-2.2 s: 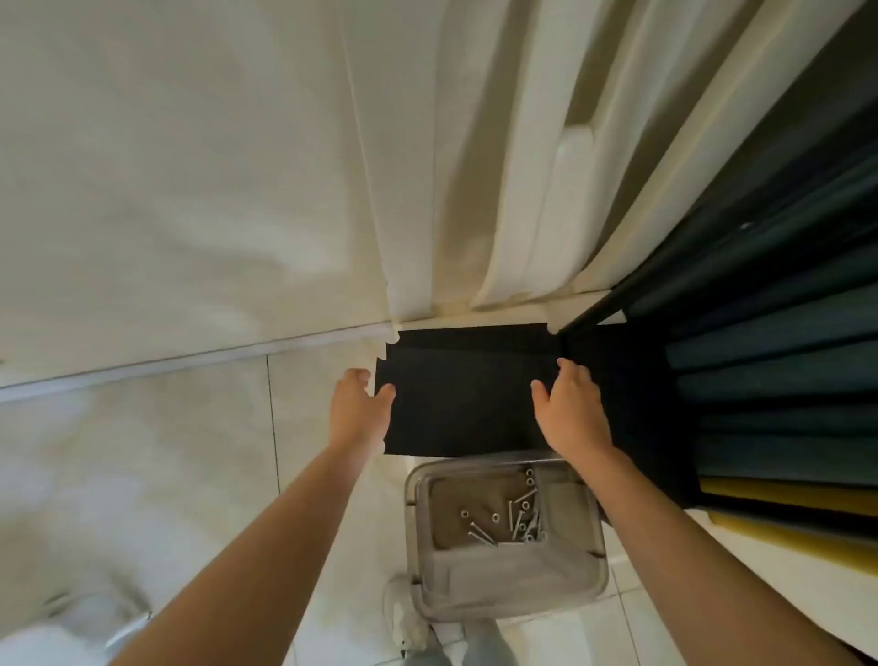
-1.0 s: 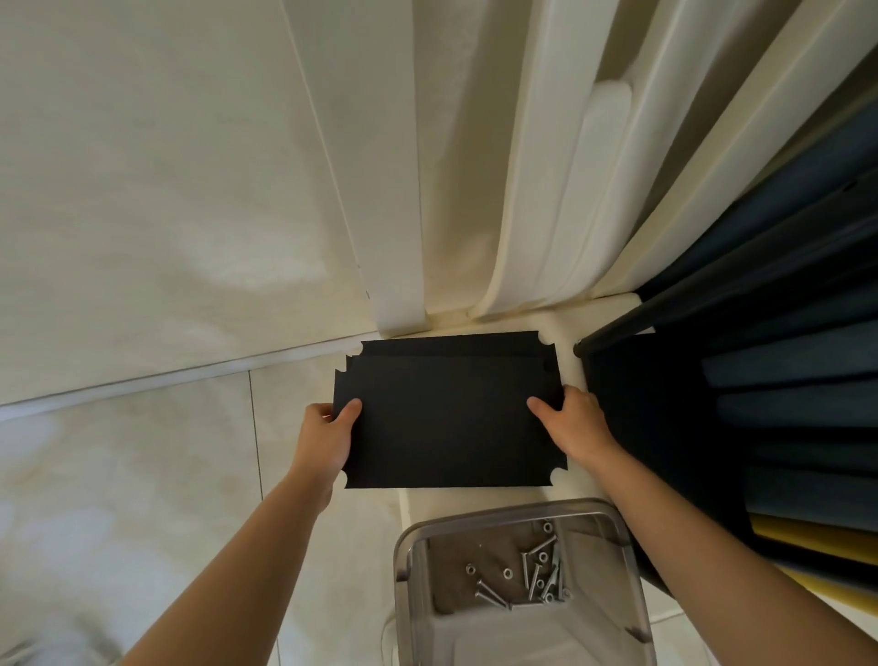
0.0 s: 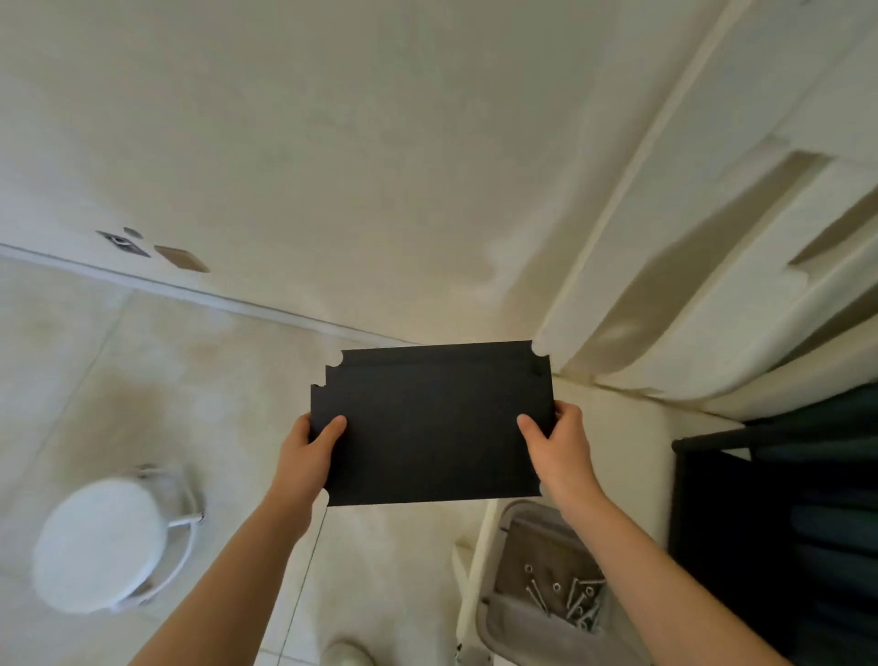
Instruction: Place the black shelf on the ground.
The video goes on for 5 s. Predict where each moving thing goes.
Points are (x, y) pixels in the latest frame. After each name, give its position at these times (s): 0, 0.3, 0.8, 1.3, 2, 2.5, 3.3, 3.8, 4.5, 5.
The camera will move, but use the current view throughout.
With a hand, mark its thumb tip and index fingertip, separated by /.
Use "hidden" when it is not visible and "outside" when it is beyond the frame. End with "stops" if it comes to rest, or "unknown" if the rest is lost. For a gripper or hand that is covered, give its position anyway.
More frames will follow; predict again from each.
stack of black shelf panels: (434, 424) (266, 468) outside outside outside outside outside outside outside outside
left hand: (337, 417)/(334, 413) (121, 496)/(128, 485) outside unknown
right hand: (523, 413)/(546, 401) (383, 421)/(415, 388) outside outside outside outside outside outside outside outside

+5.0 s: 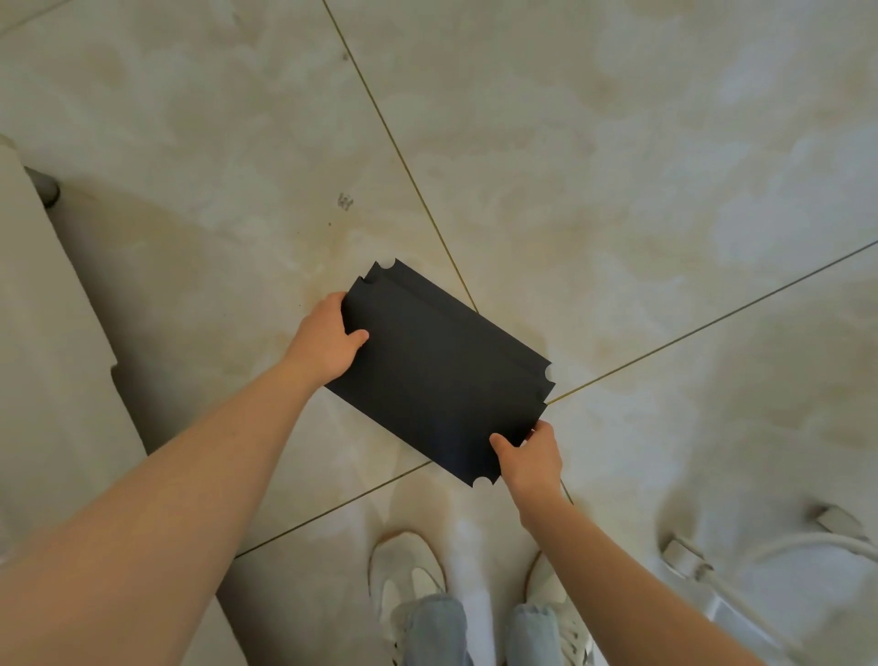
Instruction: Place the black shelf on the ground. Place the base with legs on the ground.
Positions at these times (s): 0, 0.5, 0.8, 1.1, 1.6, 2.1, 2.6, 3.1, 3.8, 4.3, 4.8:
stack of black shelf panels: (435, 372) (466, 389) stops
left hand: (362, 330)/(344, 296) (371, 341)/(373, 291) unknown
right hand: (497, 433)/(528, 420) (575, 442)/(596, 400) unknown

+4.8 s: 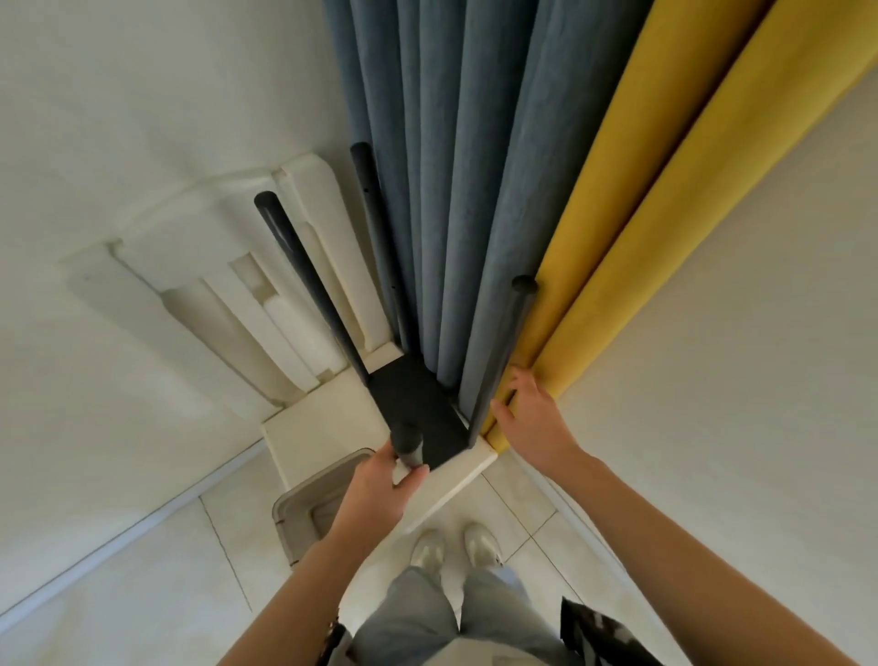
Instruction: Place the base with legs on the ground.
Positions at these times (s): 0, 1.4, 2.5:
black base with four legs: (418, 408) (432, 432) (360, 540)
left hand: (421, 468)/(418, 452) (359, 360)/(346, 343) outside
right hand: (494, 397)/(506, 370) (466, 319)/(468, 287) (226, 416)/(201, 371)

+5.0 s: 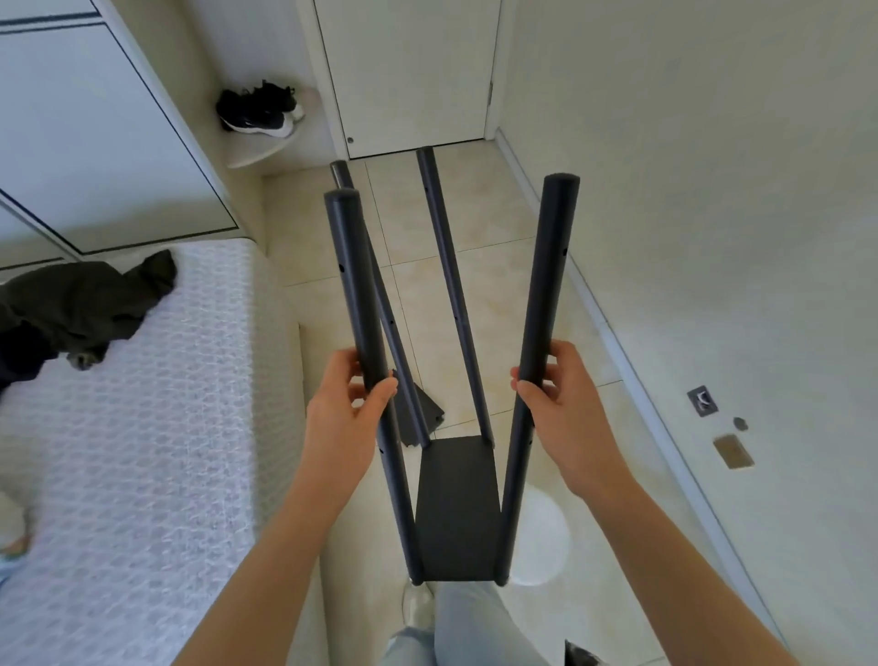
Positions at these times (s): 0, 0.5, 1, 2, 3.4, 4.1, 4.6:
black base with four legs: (458, 508) (471, 398) (464, 361) (479, 319) (476, 340) stops
left hand: (390, 375)/(381, 360) (427, 281)/(418, 265) (433, 264)/(425, 255) (453, 272)/(445, 268) (476, 335)/(477, 326) (477, 365)/(478, 349) (484, 362)/(479, 349)
right hand: (516, 375)/(531, 347) (517, 281)/(529, 258) (500, 264)/(510, 253) (506, 266)/(506, 255) (523, 328)/(519, 314) (519, 339)/(516, 328) (522, 347)/(519, 330)

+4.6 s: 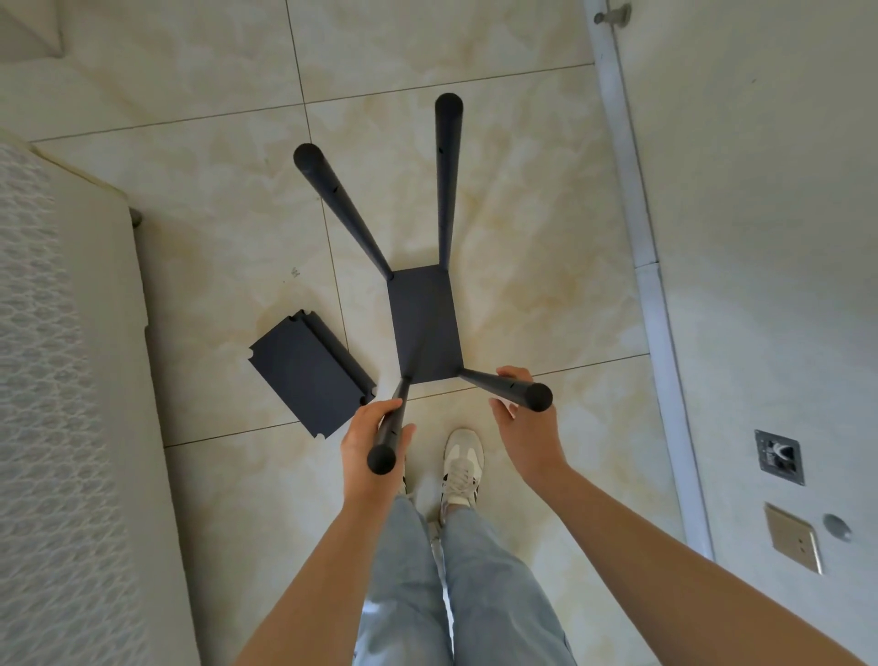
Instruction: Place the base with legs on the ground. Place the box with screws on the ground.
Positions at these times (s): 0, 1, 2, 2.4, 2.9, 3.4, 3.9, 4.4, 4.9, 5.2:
left hand: (412, 429)/(403, 403) (526, 356)/(563, 303) outside unknown
right hand: (497, 403)/(495, 376) (765, 495)/(748, 417) outside unknown

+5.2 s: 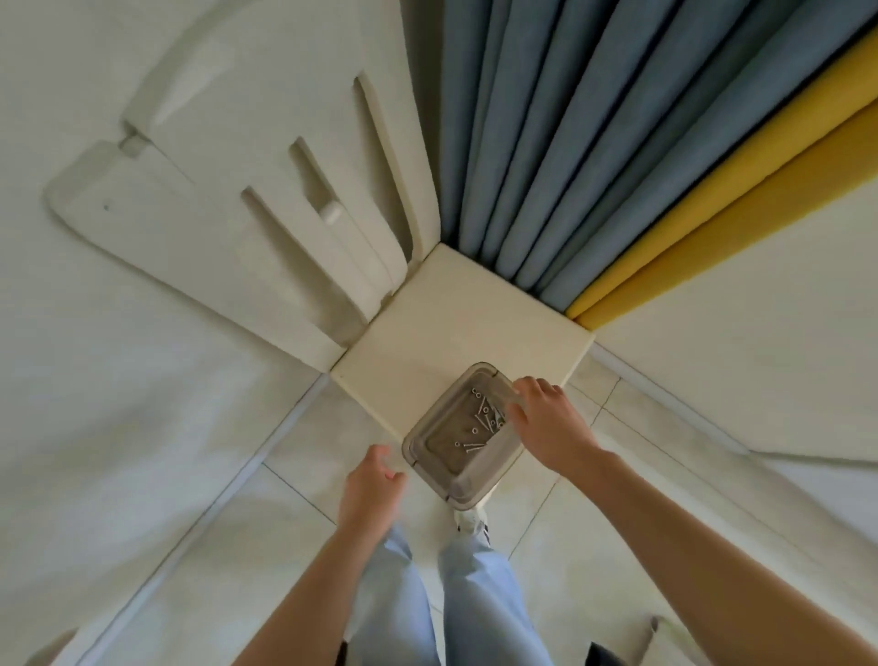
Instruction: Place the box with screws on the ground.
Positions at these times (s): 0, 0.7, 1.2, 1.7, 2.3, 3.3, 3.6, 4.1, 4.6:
translucent plastic box with screws: (469, 435) (469, 435) (462, 435) (416, 462) outside outside outside outside outside
left hand: (396, 477)/(391, 451) (428, 471)/(418, 473) (421, 474)/(418, 471) (352, 519)/(342, 511) outside outside outside outside outside
right hand: (510, 397)/(514, 390) (506, 380)/(513, 368) (497, 383)/(499, 373) (457, 399)/(452, 373) (315, 591)/(285, 550) outside outside outside outside

